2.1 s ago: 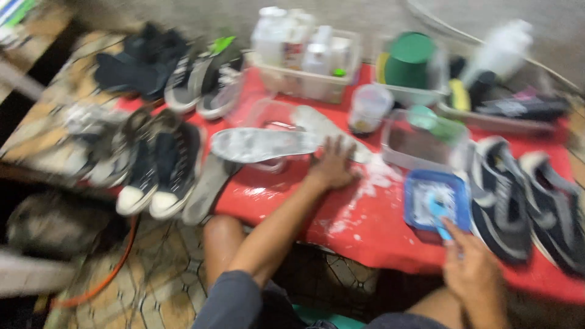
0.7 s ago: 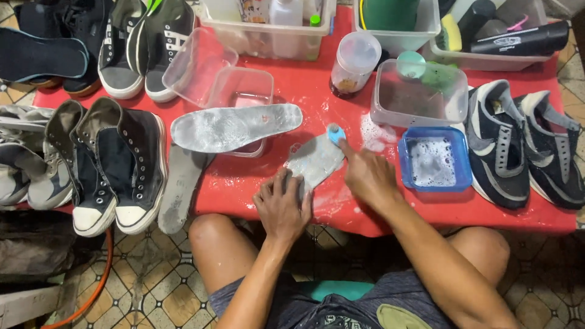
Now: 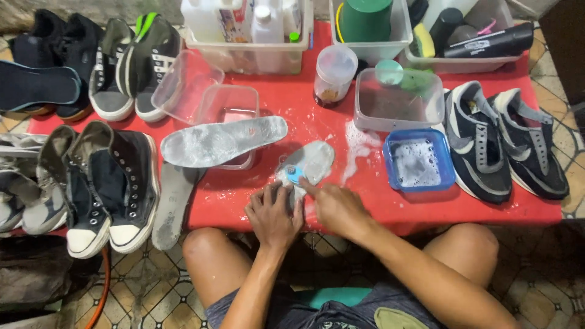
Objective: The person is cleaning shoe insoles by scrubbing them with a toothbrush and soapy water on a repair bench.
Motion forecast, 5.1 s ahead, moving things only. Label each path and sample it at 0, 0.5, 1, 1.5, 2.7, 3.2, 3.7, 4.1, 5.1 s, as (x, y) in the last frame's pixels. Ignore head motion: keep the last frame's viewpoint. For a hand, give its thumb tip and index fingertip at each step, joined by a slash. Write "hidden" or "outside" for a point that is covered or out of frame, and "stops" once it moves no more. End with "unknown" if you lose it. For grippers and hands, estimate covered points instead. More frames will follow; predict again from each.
blue toothbrush: (303, 182) (316, 183) (338, 172) (341, 156) (316, 186) (317, 203) (418, 162) (417, 167) (338, 157)
soapy light gray insole: (303, 171) (301, 172) (300, 173) (299, 173) (301, 174) (302, 171) (307, 178) (326, 196) (310, 178)
left hand: (298, 201)/(290, 191) (298, 200)/(291, 190) (298, 202)/(289, 190) (299, 202)/(290, 190) (301, 203)/(278, 194) (299, 203)/(280, 190) (312, 184)/(296, 163) (331, 173)/(326, 167) (307, 209)/(285, 181)
right hand: (320, 202)/(303, 187) (338, 204)/(320, 183) (357, 197)/(360, 194) (338, 200)/(333, 196) (336, 202)/(334, 192) (333, 220)/(320, 208) (433, 180)/(414, 162) (435, 183)/(415, 169) (348, 181)/(335, 158)

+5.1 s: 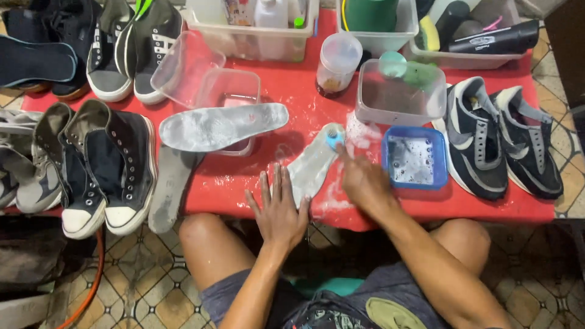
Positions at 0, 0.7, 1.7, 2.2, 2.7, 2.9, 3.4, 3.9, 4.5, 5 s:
blue toothbrush: (339, 148) (305, 177) (340, 131) (349, 136) (340, 165) (324, 195) (347, 156) (331, 176) (343, 148) (316, 175)
right hand: (348, 172)/(337, 149) (324, 195)/(309, 180) (351, 152)/(349, 146) (352, 168)/(347, 138) (349, 199)/(345, 188) (341, 225)/(320, 191) (357, 189)/(348, 155) (349, 208)/(343, 200) (351, 178)/(354, 172) (334, 209)/(331, 197)

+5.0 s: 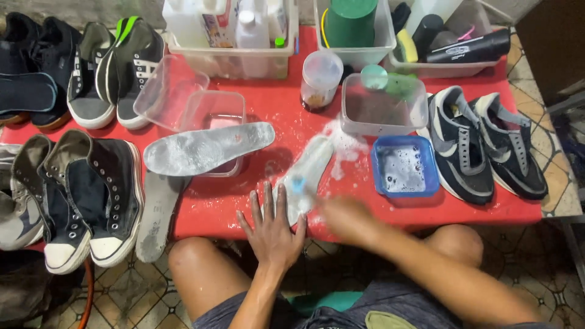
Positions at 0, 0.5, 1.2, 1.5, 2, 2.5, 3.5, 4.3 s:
blue toothbrush: (306, 192) (300, 185) (307, 182) (307, 168) (330, 184) (310, 189) (309, 199) (295, 208)
left hand: (302, 217)/(281, 186) (302, 218)/(282, 186) (298, 221)/(259, 193) (293, 223)/(262, 196) (290, 224)/(263, 194) (295, 224)/(275, 193) (296, 224)/(281, 195) (271, 233)/(261, 215)
right hand: (327, 225)/(322, 213) (319, 212)/(300, 192) (323, 212)/(319, 202) (324, 196)/(305, 169) (340, 211)/(332, 196) (333, 212)/(331, 209) (325, 231)/(324, 230) (311, 237)/(315, 228)

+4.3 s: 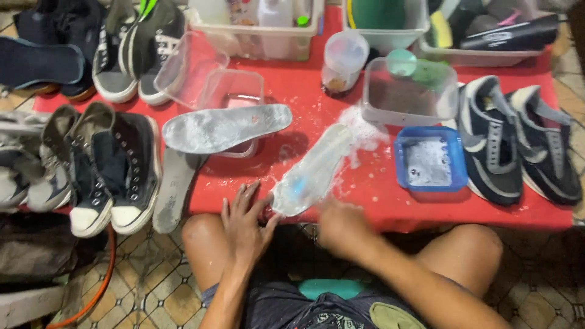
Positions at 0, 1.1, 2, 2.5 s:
blue toothbrush: (306, 194) (359, 210) (376, 227) (452, 178)
soapy light gray insole: (313, 170) (313, 167) (228, 132) (220, 138)
left hand: (281, 217)/(272, 198) (282, 214)/(285, 204) (218, 153)/(189, 122) (367, 86)/(374, 35)
right hand: (320, 223)/(325, 215) (371, 231)/(363, 205) (385, 253)/(381, 222) (460, 212)/(450, 179)

